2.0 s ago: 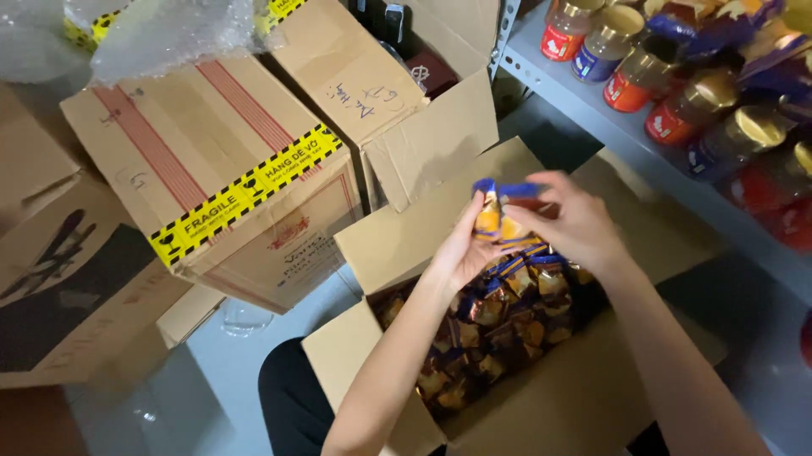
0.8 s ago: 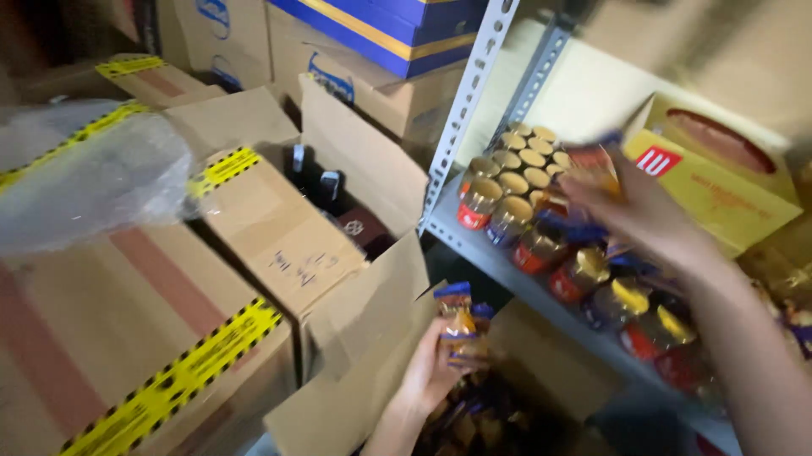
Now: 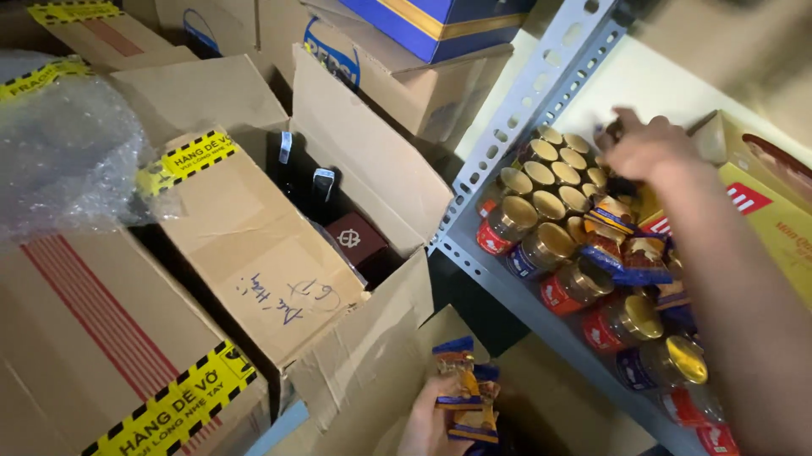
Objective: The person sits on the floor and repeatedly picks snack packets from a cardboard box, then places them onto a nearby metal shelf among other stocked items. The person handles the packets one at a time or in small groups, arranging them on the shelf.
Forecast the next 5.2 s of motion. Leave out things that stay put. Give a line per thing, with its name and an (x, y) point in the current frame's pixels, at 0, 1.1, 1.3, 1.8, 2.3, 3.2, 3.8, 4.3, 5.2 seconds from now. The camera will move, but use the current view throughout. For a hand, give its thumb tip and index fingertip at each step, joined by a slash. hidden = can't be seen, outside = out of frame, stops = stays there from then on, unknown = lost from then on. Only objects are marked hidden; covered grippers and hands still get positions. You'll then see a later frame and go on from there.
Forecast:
bunch of blue-orange snack packets: (466, 390) (505, 277) (608, 119) (587, 161) hidden hidden hidden hidden hidden
bunch of blue-orange snack packets: (614, 137) (600, 171) stops
bunch of blue-orange snack packets: hidden hidden hidden hidden hidden outside (466, 427) (444, 431) (429, 420)
left hand: (455, 368)/(485, 373) (454, 379)/(472, 340) (417, 362)/(447, 339) (415, 362)/(441, 340) (480, 425)/(488, 404) outside (465, 432)/(460, 417) (440, 425)/(442, 385) (445, 417)/(443, 384)
right hand: (605, 151)/(613, 107) (500, 343)/(488, 325) (598, 178)/(579, 138) (577, 169)/(587, 165) outside/(482, 419) outside/(501, 421) (495, 428)/(479, 411) outside/(477, 445) outside/(478, 442)

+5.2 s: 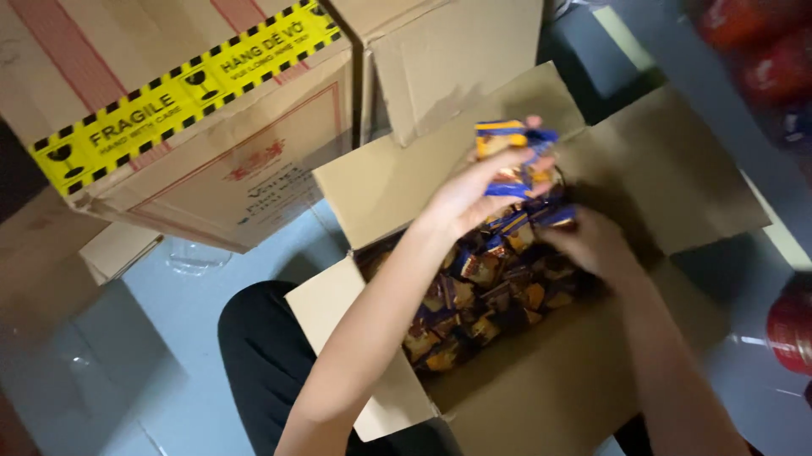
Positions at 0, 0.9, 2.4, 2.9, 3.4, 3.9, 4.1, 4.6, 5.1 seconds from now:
bunch of blue-orange snack packets: (514, 158) (527, 136) (544, 125) outside outside hidden hidden hidden hidden
bunch of blue-orange snack packets: (556, 220) outside outside hidden hidden hidden hidden hidden hidden
left hand: (535, 149)/(537, 128) (543, 137)/(547, 121) (526, 108)/(575, 122) (541, 98)/(593, 107) (541, 105)/(587, 112) (554, 230)/(551, 201) (501, 259)/(515, 234) (474, 231)/(489, 203) (518, 207)/(511, 208)
right hand: (533, 233)/(550, 224) outside (518, 143)/(524, 91) outside outside (556, 261)/(569, 236) (531, 260)/(547, 245) (560, 215)/(572, 209) (526, 248)/(539, 239)

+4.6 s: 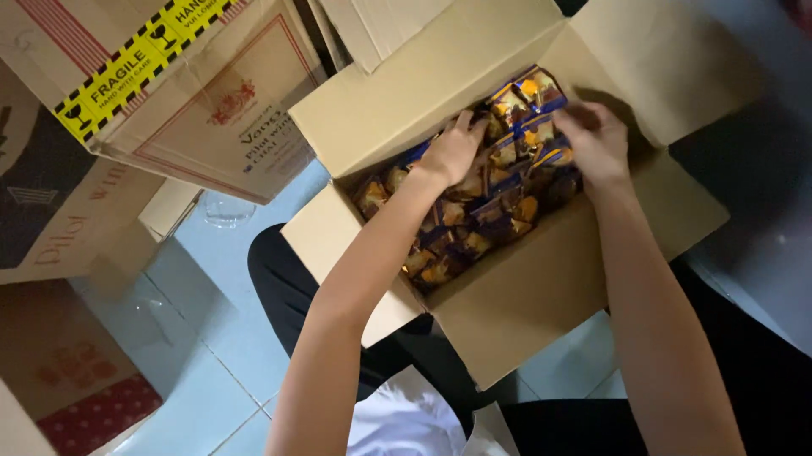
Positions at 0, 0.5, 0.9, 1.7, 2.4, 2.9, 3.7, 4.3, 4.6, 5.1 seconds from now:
bunch of blue-orange snack packets: hidden (493, 127) (521, 151) (499, 145) outside hidden hidden hidden hidden hidden
bunch of blue-orange snack packets: hidden hidden hidden hidden hidden hidden (515, 107) (640, 116) (634, 116) (625, 117)
left hand: (469, 153)/(482, 122) (498, 115)/(497, 119) (539, 108)/(531, 122) (512, 101)/(511, 119) (515, 98)/(524, 118) (507, 124)/(517, 135) (494, 167)/(483, 144) (520, 166)/(518, 102) (546, 122)/(548, 112) (526, 129)/(527, 120)
right hand: (545, 116)/(561, 110) (522, 161)/(536, 150) (535, 123)/(539, 113) (469, 170)/(481, 117) outside outside (510, 130)/(521, 84) (657, 65)/(657, 72) (635, 83)/(641, 86) (622, 84)/(627, 88)

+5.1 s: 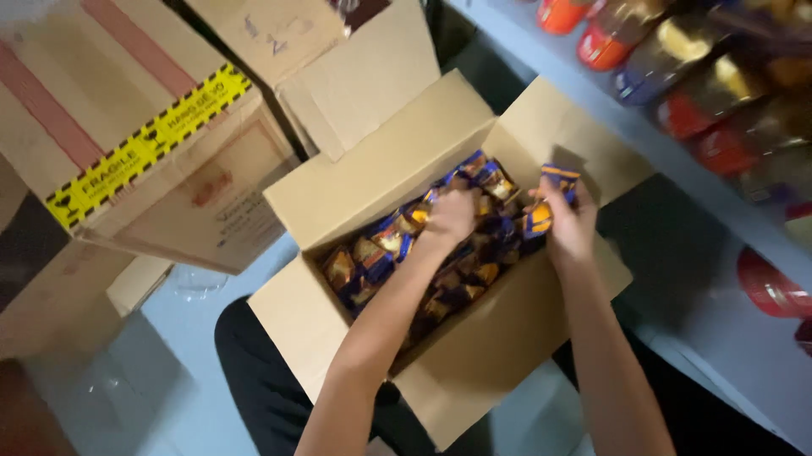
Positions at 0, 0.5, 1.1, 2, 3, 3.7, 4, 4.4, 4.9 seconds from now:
bunch of blue-orange snack packets: (549, 201) outside outside stops
bunch of blue-orange snack packets: (431, 209) (473, 195) outside hidden hidden hidden hidden hidden hidden
bunch of blue-orange snack packets: hidden hidden hidden hidden (448, 256) (466, 224) (465, 229) (458, 230) (466, 230)
bunch of blue-orange snack packets: hidden hidden hidden hidden hidden hidden hidden (380, 239) (407, 204)
left hand: (475, 207)/(476, 199) (485, 210)/(474, 200) outside (762, 191)/outside (417, 234)/(405, 227) (416, 259)/(406, 227) (378, 282)/(403, 240) (365, 271)/(385, 230) (435, 220)/(425, 190)
right hand: (541, 177)/(547, 179) outside outside (694, 385)/(676, 380) (447, 258)/(456, 248) (464, 203)/(495, 183) (457, 211)/(481, 194) (450, 214)/(472, 197) (477, 201)/(454, 200)

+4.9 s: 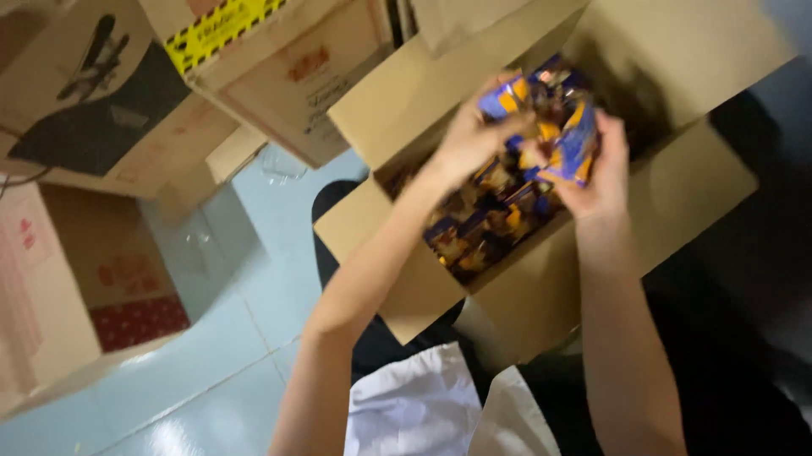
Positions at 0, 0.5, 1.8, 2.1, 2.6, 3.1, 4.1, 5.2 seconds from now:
bunch of blue-orange snack packets: (566, 144) (567, 166) outside hidden hidden hidden hidden hidden
bunch of blue-orange snack packets: (507, 100) (544, 121) (493, 119) (598, 144) hidden outside hidden hidden
left hand: (535, 123)/(533, 87) (576, 140)/(574, 99) (509, 130)/(510, 117) (606, 162)/(617, 137) unknown
right hand: (591, 111)/(563, 107) (589, 115)/(569, 122) outside unknown

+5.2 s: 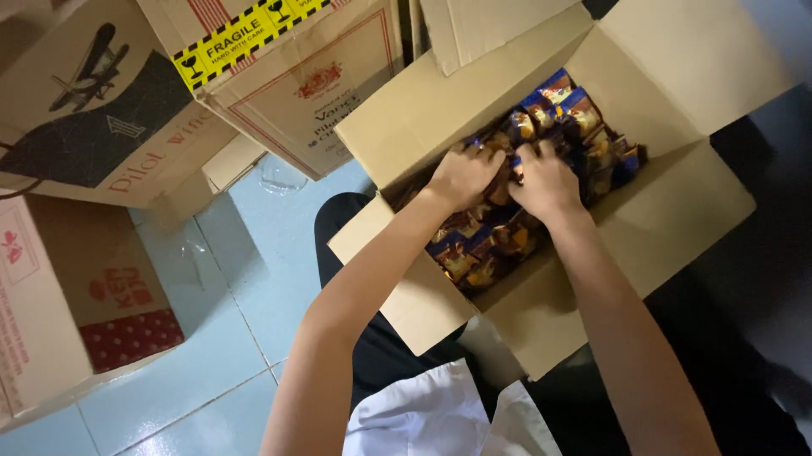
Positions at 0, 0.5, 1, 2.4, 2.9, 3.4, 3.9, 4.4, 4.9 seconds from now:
bunch of blue-orange snack packets: (520, 165) (542, 161) (576, 144) hidden hidden hidden hidden hidden hidden
bunch of blue-orange snack packets: (487, 152) (501, 158) (510, 138) hidden hidden hidden hidden hidden hidden
bunch of blue-orange snack packets: hidden hidden hidden hidden hidden hidden (578, 192) (590, 168) (599, 137)
left hand: (484, 182)/(497, 158) (507, 186)/(493, 147) (513, 170)/(514, 169) unknown
right hand: (510, 184)/(520, 155) (539, 163)/(542, 155) (603, 118)/(603, 123) outside outside outside (571, 217)/(576, 182) (570, 183)/(594, 169) (632, 113)/(602, 125)

